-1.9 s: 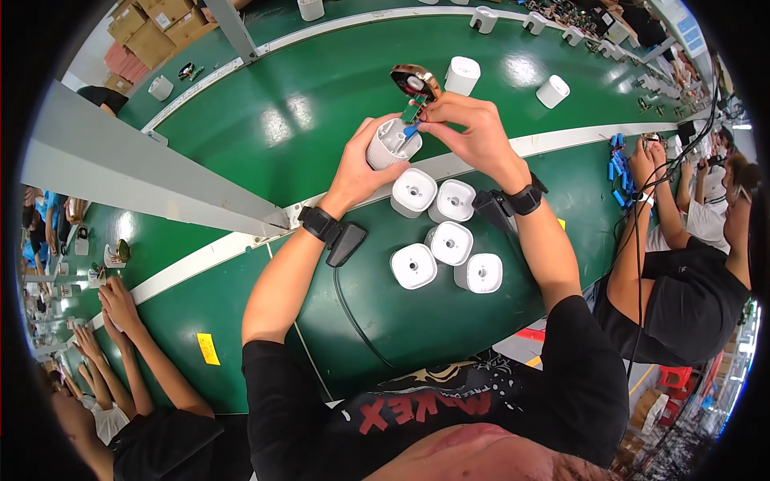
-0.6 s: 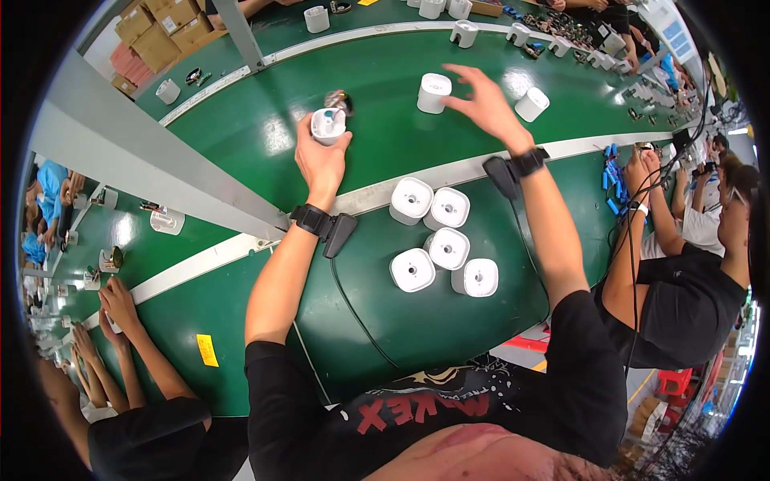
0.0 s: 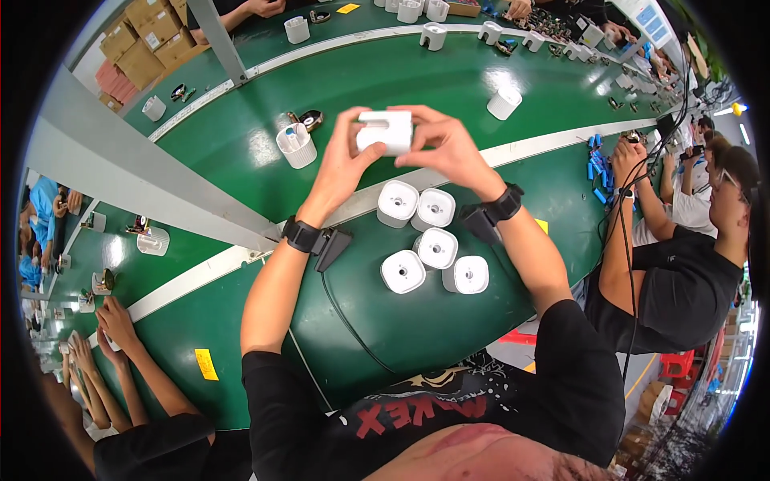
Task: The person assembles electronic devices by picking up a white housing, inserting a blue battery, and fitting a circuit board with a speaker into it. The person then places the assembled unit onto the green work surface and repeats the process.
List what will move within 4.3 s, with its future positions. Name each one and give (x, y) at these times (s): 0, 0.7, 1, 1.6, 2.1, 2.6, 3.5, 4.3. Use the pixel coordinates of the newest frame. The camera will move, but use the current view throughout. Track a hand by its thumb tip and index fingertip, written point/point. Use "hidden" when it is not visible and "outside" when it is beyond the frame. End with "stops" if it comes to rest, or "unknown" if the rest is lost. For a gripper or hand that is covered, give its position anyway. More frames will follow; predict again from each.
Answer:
white plastic housing: (385, 132) (387, 168) (404, 190) stops
white plastic housing: (504, 102) (495, 104) (483, 106) (377, 136) (372, 149) (366, 151) (383, 152) (386, 148)
white plastic housing: (397, 202) (397, 202) (399, 231) stops
speaker and circuit board with blue battery: hidden (534, 94) (534, 94) (534, 94) (521, 93) (488, 95) (445, 106) (432, 118)
left hand: (385, 151)/(356, 111) (387, 191)/(390, 145) (391, 210)/(409, 165) (384, 163)/(367, 116) (380, 167)/(372, 136) (378, 169)/(371, 131) (381, 176)/(382, 128) (376, 162)/(386, 119)
right hand: (405, 156)/(418, 152) (500, 111)/(511, 99) (487, 116)/(495, 110) (437, 137)/(428, 127) (526, 106)/(534, 103) (485, 96)/(471, 91) (413, 127)/(404, 113) (399, 178)/(388, 121)

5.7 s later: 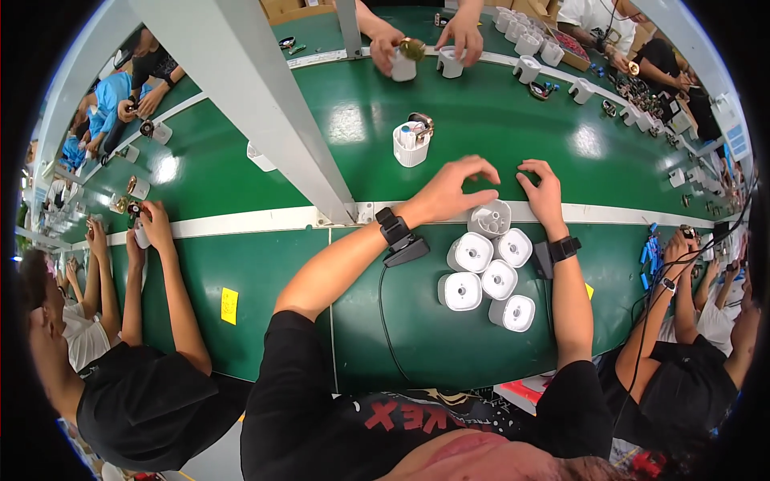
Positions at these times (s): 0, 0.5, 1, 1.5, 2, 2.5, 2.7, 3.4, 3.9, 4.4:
white plastic housing: (490, 219) (495, 219) (489, 219) (483, 208) (485, 217) (487, 215) (491, 213) (478, 187) (480, 185) (469, 179)
speaker and circuit board with blue battery: hidden hidden (633, 166) (633, 166) (624, 170) (594, 150) (548, 152) (535, 154) (535, 159) (493, 160)
left hand: (488, 196)/(495, 170) (497, 232)/(511, 218) (491, 231)/(507, 217) (483, 235)/(498, 198) (482, 244)/(498, 204) (479, 236)/(499, 197) (485, 229)/(501, 193) (487, 214)/(485, 177) (487, 205)/(486, 170) (487, 200)/(480, 168)
right hand: (521, 175)/(522, 167) (521, 175)/(520, 170) (520, 174)/(518, 170) (615, 160)/(609, 156) (625, 184)/(634, 185) (593, 148)/(589, 144) (543, 155)/(539, 156) (511, 172)/(514, 175) (508, 173)/(517, 173) (482, 203)/(487, 179)

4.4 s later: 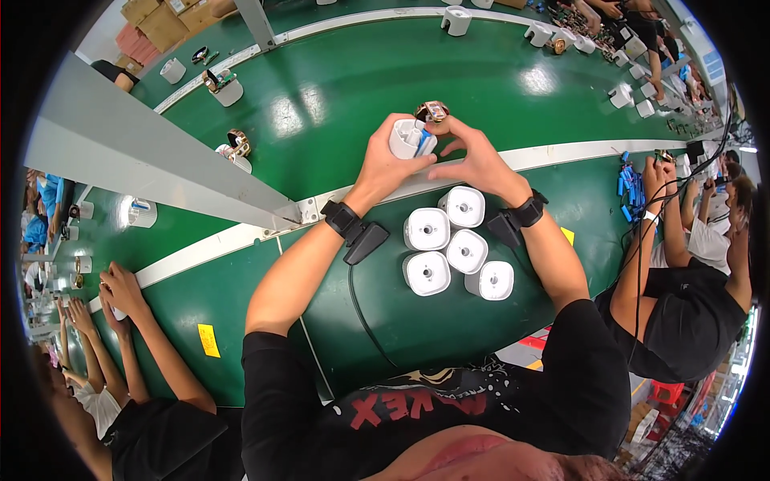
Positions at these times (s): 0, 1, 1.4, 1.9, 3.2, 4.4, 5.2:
white plastic housing: (411, 139) (339, 113) (235, 147) stops
white plastic housing: (463, 207) (463, 207) (463, 207) (455, 202) (434, 188) (435, 182) (428, 187)
speaker and circuit board with blue battery: (432, 114) (352, 95) (251, 128) stops
left hand: (435, 160)/(420, 126) (359, 113)/(323, 99) (455, 178)/(470, 160) (466, 206)/(485, 187) (452, 181)/(461, 164) (426, 178)/(438, 166) (429, 149)/(432, 136)
right hand: (430, 165)/(430, 137) (511, 108)/(506, 112) (497, 112)/(495, 114) (499, 116)/(497, 119) (499, 116)/(496, 120) (478, 122)/(476, 123) (489, 119)/(486, 121)

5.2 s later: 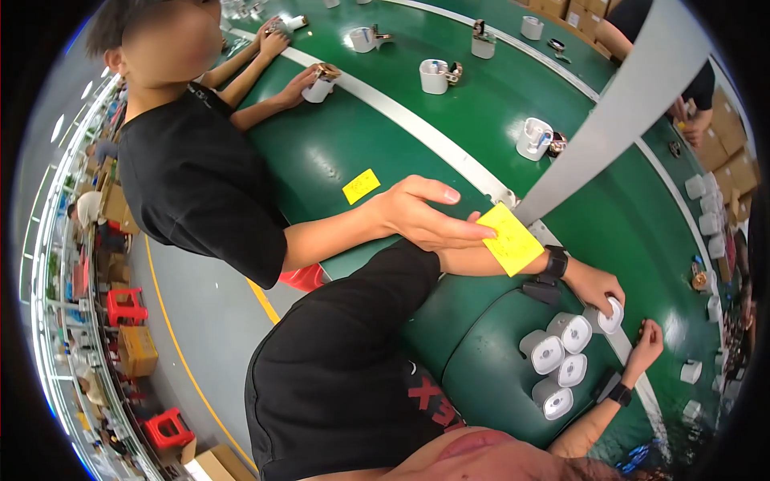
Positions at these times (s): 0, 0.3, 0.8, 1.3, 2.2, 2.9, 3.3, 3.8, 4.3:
white plastic housing: (691, 372) (691, 372) (691, 372) (691, 372) (691, 372) (691, 372) (691, 372) (678, 340) (615, 332)
left hand: (622, 296)/(629, 291) (615, 308)/(622, 303) (611, 322)/(619, 318) (612, 321)/(620, 317) (612, 323)/(619, 317) (608, 299)/(615, 299) (615, 301)/(620, 294) (610, 320)/(612, 316) (614, 301)/(617, 297)
right hand: (649, 322)/(646, 321) (652, 323)/(649, 323) (652, 324)/(648, 324) (652, 324)/(647, 324) (650, 323)/(647, 322) (641, 324)/(639, 323) (663, 335)/(664, 334) (678, 333)/(691, 337) (601, 354)/(631, 317)

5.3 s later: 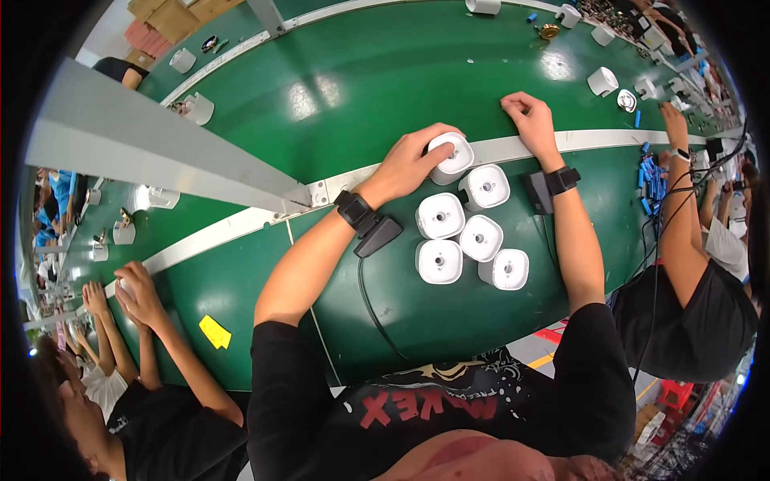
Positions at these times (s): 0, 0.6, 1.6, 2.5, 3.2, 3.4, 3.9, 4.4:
white plastic housing: (450, 156) (442, 167) (431, 167) stops
white plastic housing: (602, 82) (602, 82) (602, 82) (602, 82) (602, 82) (602, 82) (602, 82) (551, 72)
speaker and circuit board with blue battery: (628, 102) (628, 102) (628, 102) (628, 102) (628, 102) (628, 102) (628, 102) (590, 96)
yellow paper note: (215, 332) (215, 332) (213, 337) (251, 264) hidden hidden hidden (581, 222)
left hand: (448, 145)/(459, 142) (440, 135)/(455, 145) (229, 337)/(216, 335) (258, 272)/(247, 261) (577, 234)/(573, 224) (586, 257)/(564, 230) (597, 256)/(565, 221) (550, 82)/(552, 63)
right hand: (505, 102)/(505, 102) (502, 100)/(502, 100) (509, 94)/(506, 92) (496, 101)/(494, 100) (505, 95)/(503, 93) (504, 96)/(502, 94) (505, 95)/(504, 95) (588, 74)/(583, 74)

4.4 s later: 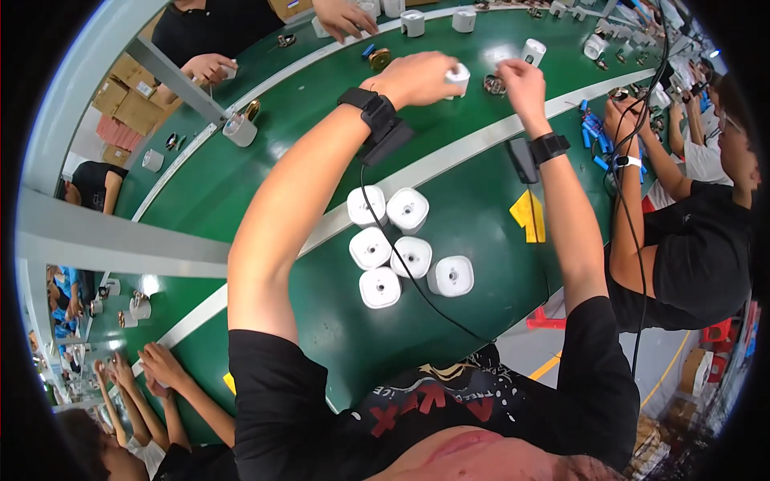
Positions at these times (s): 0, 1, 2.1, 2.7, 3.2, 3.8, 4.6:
white plastic housing: (456, 79) (328, 130) (339, 139) (347, 135) (331, 134) (291, 154) (278, 166)
white plastic housing: (533, 52) (533, 52) (533, 52) (533, 52) (533, 52) (493, 66) (340, 146)
speaker and circuit board with blue battery: (494, 85) (426, 74) (382, 112) (393, 100) (364, 121) (313, 149) (297, 157)
left hand: (457, 90)/(456, 70) (352, 148)/(321, 114) (363, 155)/(333, 113) (385, 155)/(343, 107) (354, 141)/(318, 118) (307, 164)/(271, 140) (376, 151)/(355, 125)
right hand: (499, 64)/(497, 66) (435, 68)/(421, 69) (375, 139)/(373, 119) (373, 162)/(370, 118) (393, 165)/(380, 134) (497, 74)/(507, 64) (391, 150)/(394, 149)

